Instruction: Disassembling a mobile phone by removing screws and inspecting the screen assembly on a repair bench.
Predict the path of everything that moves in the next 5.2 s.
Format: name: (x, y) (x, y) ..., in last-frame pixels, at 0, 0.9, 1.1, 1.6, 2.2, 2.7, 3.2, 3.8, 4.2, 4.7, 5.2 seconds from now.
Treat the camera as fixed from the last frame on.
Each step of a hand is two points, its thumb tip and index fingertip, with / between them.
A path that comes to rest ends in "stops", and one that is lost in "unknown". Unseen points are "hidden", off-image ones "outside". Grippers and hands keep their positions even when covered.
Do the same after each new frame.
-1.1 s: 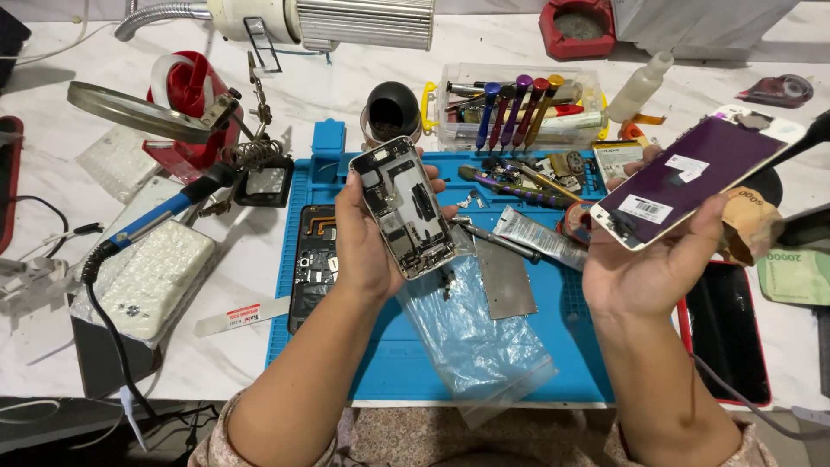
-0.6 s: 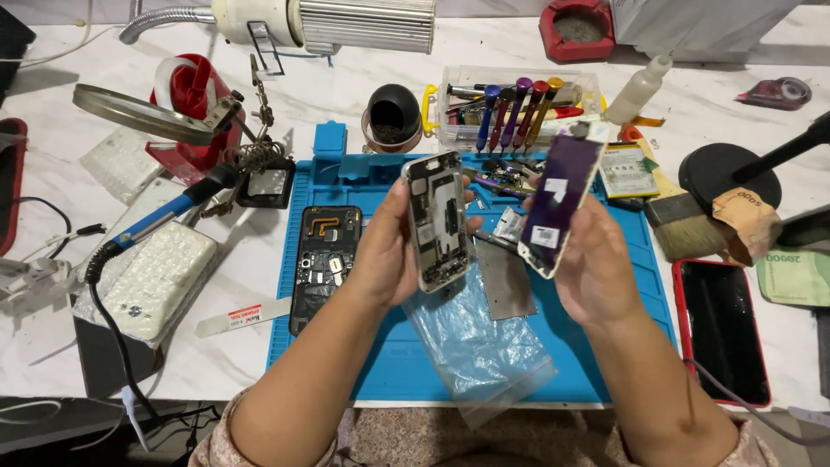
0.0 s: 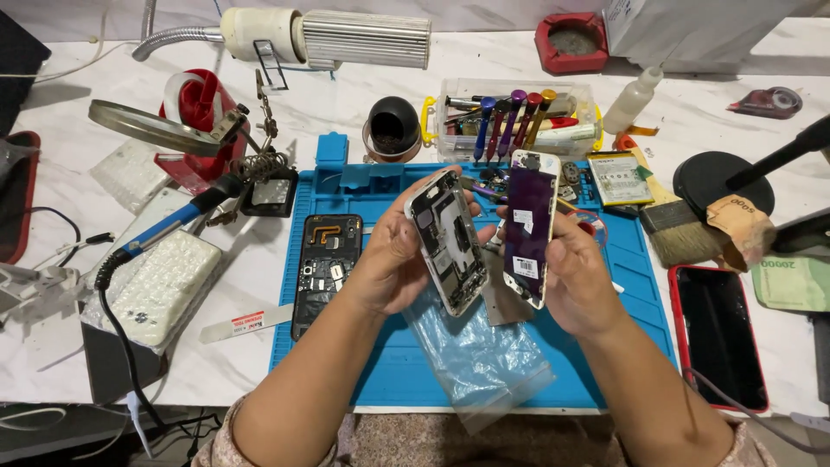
white phone body with exposed internals: (447, 241) (458, 249) (459, 250) (467, 251) (460, 249) (457, 246) (462, 248) (468, 249) (495, 275) (500, 309) (488, 340)
white-framed phone screen assembly: (529, 227) (477, 244) (478, 244) (503, 240) (477, 246) (474, 244) (474, 247) (480, 248) (504, 277) (510, 314) (490, 338)
left hand: (411, 224)/(458, 170) (454, 261)/(464, 182) (452, 261)/(465, 182) (454, 260)/(467, 183) (455, 257)/(462, 180) (452, 255)/(457, 179) (463, 269)/(467, 185) (470, 270)/(469, 178) (478, 276)/(498, 207) (512, 273)/(553, 259) (519, 296)/(526, 303)
right hand: (545, 239)/(505, 207) (474, 286)/(490, 219) (477, 285)/(489, 220) (496, 277)/(508, 215) (469, 285)/(486, 222) (469, 283)/(486, 220) (466, 282)/(486, 222) (473, 278)/(501, 218) (492, 304)/(530, 262) (532, 330)/(550, 283) (566, 358)/(560, 334)

